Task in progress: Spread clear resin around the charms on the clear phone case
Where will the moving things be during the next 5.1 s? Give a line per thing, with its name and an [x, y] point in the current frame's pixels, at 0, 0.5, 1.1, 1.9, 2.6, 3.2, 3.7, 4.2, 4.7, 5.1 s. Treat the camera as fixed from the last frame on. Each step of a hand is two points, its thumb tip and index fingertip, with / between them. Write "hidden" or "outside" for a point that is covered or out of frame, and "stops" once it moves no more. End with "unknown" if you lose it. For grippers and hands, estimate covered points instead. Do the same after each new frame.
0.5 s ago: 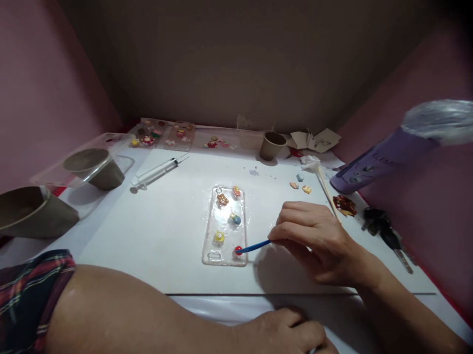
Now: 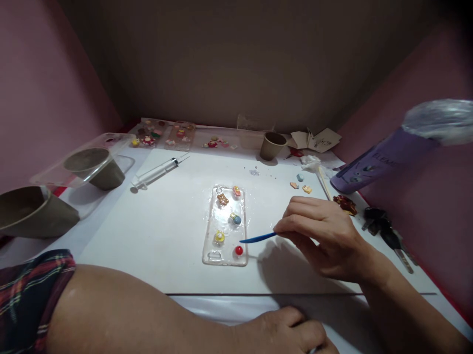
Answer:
blue plastic spatula: [259, 238] [280, 209] [269, 234] [256, 242] [256, 241] [255, 242] [255, 242] [254, 240] [254, 238] [254, 235]
right hand: [286, 230]/[279, 238] [302, 202]/[297, 209] [290, 217]/[286, 229] [280, 226]/[274, 235] [280, 228]/[273, 236] [280, 228]/[272, 236] [280, 229]/[271, 238] [280, 229]/[272, 238] [281, 228]/[273, 236] [280, 226]/[272, 234]

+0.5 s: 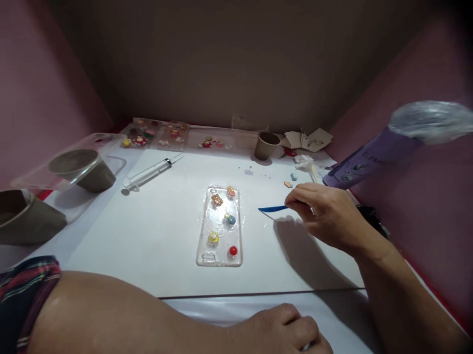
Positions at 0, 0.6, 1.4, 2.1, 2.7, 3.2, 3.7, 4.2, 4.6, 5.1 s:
blue plastic spatula: [273, 208] [263, 233] [249, 242] [249, 242] [249, 242] [248, 242] [248, 241] [248, 238] stops
right hand: [294, 201]/[290, 209] [283, 216]/[280, 228] [273, 226]/[267, 235] [273, 227]/[266, 236] [273, 228]/[266, 236] [273, 229]/[265, 238] [273, 229]/[265, 238] [274, 227]/[266, 236] stops

